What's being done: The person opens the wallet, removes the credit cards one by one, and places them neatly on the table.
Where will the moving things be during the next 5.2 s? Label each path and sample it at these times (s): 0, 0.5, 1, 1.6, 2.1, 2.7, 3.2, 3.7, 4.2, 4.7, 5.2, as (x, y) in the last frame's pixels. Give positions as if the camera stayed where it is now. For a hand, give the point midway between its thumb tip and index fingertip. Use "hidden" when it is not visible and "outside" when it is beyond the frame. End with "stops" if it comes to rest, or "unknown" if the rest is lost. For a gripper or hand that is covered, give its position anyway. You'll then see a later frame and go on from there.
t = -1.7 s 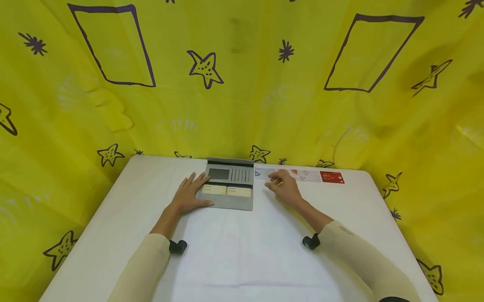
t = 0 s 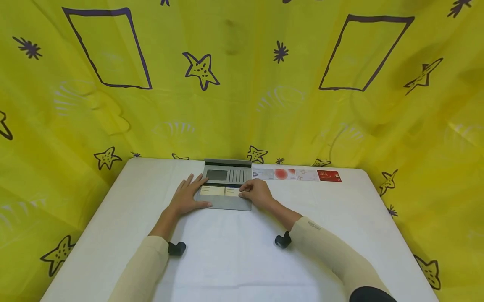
gold credit card: (236, 192) (236, 193) (236, 193) (236, 191) (237, 189) (239, 187) (242, 185) (257, 183) (262, 185) stops
right hand: (244, 194) (242, 193) (243, 194) (244, 193) (244, 186) (244, 187) (248, 186) (262, 185) (268, 186) stops

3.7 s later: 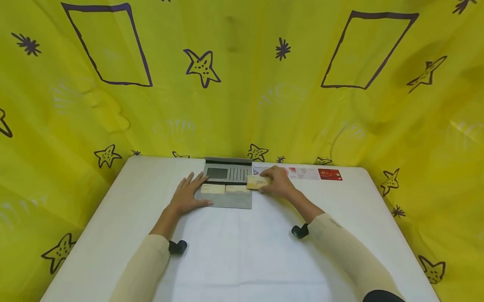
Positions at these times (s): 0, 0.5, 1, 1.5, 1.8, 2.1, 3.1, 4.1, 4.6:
right hand: (263, 183) (269, 184) (270, 187) (269, 186) (269, 185) (269, 185) (256, 185) (248, 189) (247, 188)

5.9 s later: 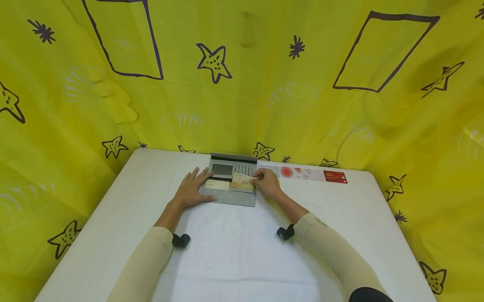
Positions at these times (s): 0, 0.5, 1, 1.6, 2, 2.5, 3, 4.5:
gold credit card: (243, 183) (244, 181) (243, 181) (249, 180) (257, 181) (265, 182) (274, 182) (293, 185)
right hand: (255, 180) (255, 176) (252, 183) (258, 182) (266, 183) (273, 183) (284, 184) (304, 188)

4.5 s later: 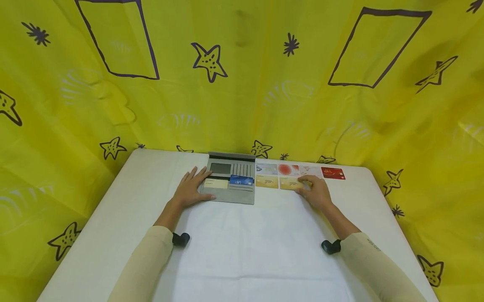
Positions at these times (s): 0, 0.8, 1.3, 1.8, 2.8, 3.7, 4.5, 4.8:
right hand: (302, 185) (302, 185) (302, 184) (292, 180) (255, 180) (252, 182) (253, 179) (253, 174)

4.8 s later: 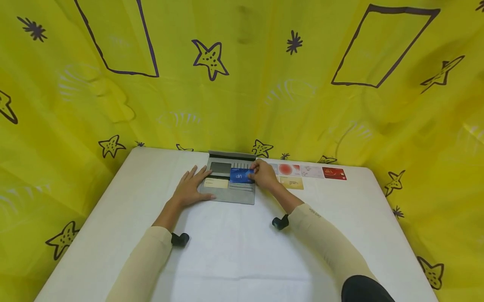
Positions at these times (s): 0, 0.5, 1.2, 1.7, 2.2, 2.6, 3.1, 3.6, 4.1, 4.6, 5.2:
blue credit card: (241, 175) (243, 175) (244, 176) (247, 175) (260, 180) (269, 182) (282, 183) (294, 185) (304, 187) (313, 187) (319, 187)
right hand: (253, 173) (253, 173) (253, 178) (256, 177) (270, 181) (280, 183) (294, 184) (305, 186) (316, 188) (324, 188) (331, 188)

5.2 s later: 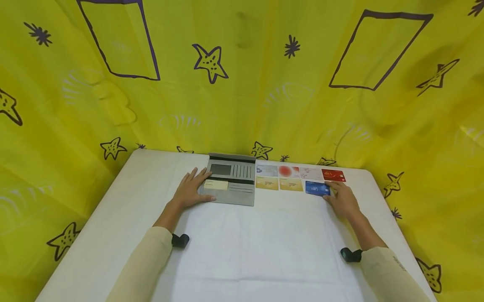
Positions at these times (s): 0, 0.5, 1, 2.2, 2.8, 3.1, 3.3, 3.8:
right hand: (330, 190) (325, 191) (323, 189) (324, 187) (311, 187) (299, 187) (291, 188) (269, 189)

